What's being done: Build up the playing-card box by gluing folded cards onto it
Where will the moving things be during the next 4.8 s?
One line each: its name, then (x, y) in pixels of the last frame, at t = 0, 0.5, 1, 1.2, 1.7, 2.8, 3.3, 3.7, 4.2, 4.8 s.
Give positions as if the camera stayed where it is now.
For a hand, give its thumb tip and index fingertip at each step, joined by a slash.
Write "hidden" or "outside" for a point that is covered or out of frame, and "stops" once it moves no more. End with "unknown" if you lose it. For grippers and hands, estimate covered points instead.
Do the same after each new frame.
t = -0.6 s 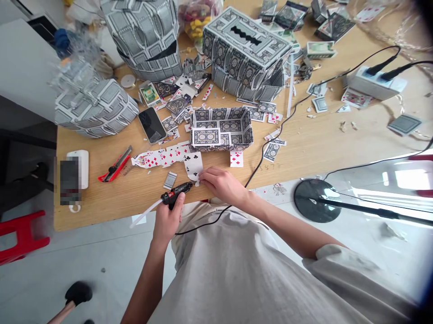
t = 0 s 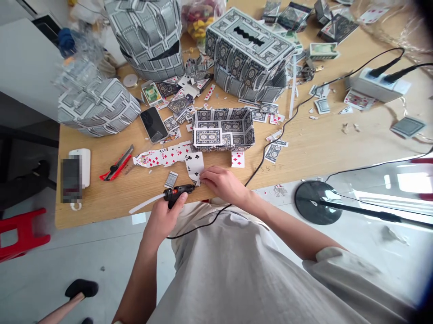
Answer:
black hot glue gun: (176, 193) (154, 198) (156, 199) (156, 199) (149, 197) (133, 187) stops
red diamonds playing card: (237, 159) (237, 159) (237, 159) (237, 159) (237, 159) (211, 178) (215, 182) (215, 183) (215, 181) (217, 178)
left hand: (185, 194)/(180, 205) (161, 197)/(166, 204) (162, 197)/(167, 204) (163, 197)/(169, 204) (150, 196)/(159, 199) (136, 189)/(139, 207) (195, 200)/(201, 196) (213, 194)/(216, 193) (214, 194)/(217, 194) (216, 190)/(219, 192)
right hand: (203, 179)/(199, 183) (197, 176)/(197, 180) (201, 186)/(195, 184) (203, 191)/(192, 184) (205, 189)/(191, 182) (215, 172)/(212, 170) (223, 176)/(215, 175) (221, 178)/(212, 177) (224, 184)/(219, 189) (227, 183)/(219, 189)

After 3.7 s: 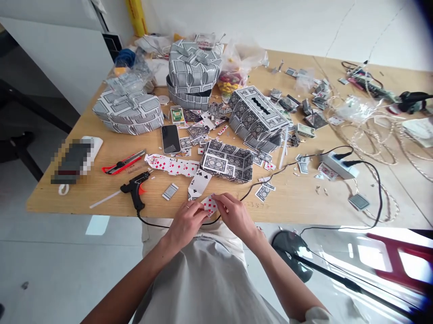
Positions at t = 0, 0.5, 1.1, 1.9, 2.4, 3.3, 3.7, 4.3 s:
left hand: (207, 215)/(210, 215) (208, 215)/(210, 217) (210, 212)/(211, 215) (207, 208)/(207, 210) (204, 211)/(210, 209) (202, 220)/(208, 214) (172, 205)/(174, 205) (138, 201)/(132, 202)
right hand: (218, 202)/(211, 199) (218, 208)/(213, 212) (221, 208)/(213, 212) (217, 207)/(214, 210) (216, 206)/(213, 209) (216, 209)/(210, 210) (215, 213)/(204, 207) (215, 213)/(207, 216)

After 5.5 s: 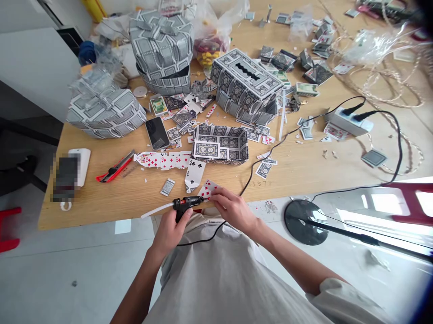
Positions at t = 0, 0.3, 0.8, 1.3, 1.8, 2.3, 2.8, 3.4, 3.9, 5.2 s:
black hot glue gun: (185, 205) (185, 204) (184, 205) (171, 208) (136, 204) (133, 195) (131, 191) stops
left hand: (191, 209)/(186, 221) (190, 209)/(188, 215) (189, 210)/(188, 209) (177, 214)/(176, 221) (135, 202)/(145, 216) (132, 194)/(133, 211) (157, 205)/(156, 210) (205, 199)/(204, 197) (204, 197)/(204, 195) (209, 200)/(213, 193)
right hand: (214, 201)/(208, 201) (214, 200)/(208, 200) (217, 200)/(208, 201) (214, 204)/(204, 200) (214, 204)/(203, 196) (211, 202)/(205, 196) (212, 194)/(206, 194) (216, 195)/(212, 196) (215, 196)/(210, 195) (213, 196)/(208, 188)

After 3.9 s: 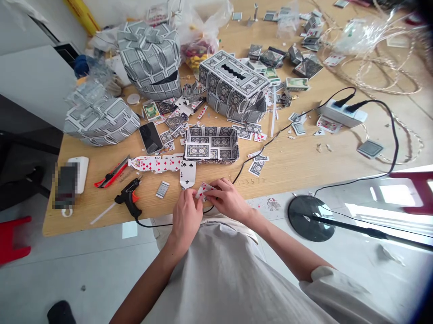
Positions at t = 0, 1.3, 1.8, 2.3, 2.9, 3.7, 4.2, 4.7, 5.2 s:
black hot glue gun: (128, 195) (128, 195) (128, 195) (128, 195) (128, 195) (128, 195) (128, 195) (122, 201) (165, 213)
left hand: (198, 198)/(198, 196) (202, 200)/(206, 193) (198, 209)/(206, 195) (195, 211)/(204, 197) (199, 209)/(208, 199) (198, 213)/(205, 200) (138, 212)/(137, 208) (131, 208)/(127, 211) (173, 216)/(174, 222)

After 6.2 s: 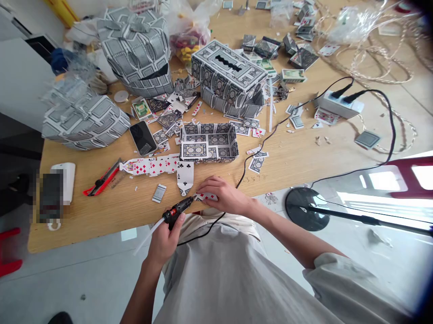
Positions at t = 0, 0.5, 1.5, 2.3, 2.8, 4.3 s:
black hot glue gun: (176, 212) (180, 212) (126, 206) stops
red diamonds playing card: (206, 196) (206, 197) (198, 196) (198, 196) (205, 191) (219, 199)
left hand: (183, 215)/(182, 216) (186, 215)/(183, 217) (128, 205)/(137, 220) (129, 209)/(127, 222) (198, 209)/(202, 200) (207, 209)/(204, 219)
right hand: (203, 201)/(196, 197) (202, 201)/(195, 194) (202, 208)/(197, 198) (205, 205)/(194, 200) (207, 201)/(197, 197) (211, 206)/(211, 201)

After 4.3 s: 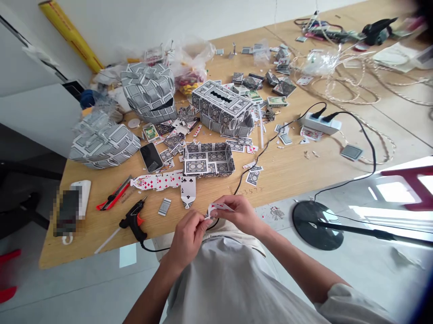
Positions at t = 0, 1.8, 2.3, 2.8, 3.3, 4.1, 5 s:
red diamonds playing card: (218, 209) hidden hidden hidden (311, 184) (260, 183) (250, 156)
left hand: (208, 218)/(205, 228) (221, 211)/(224, 216) (203, 175)/(205, 186) unknown

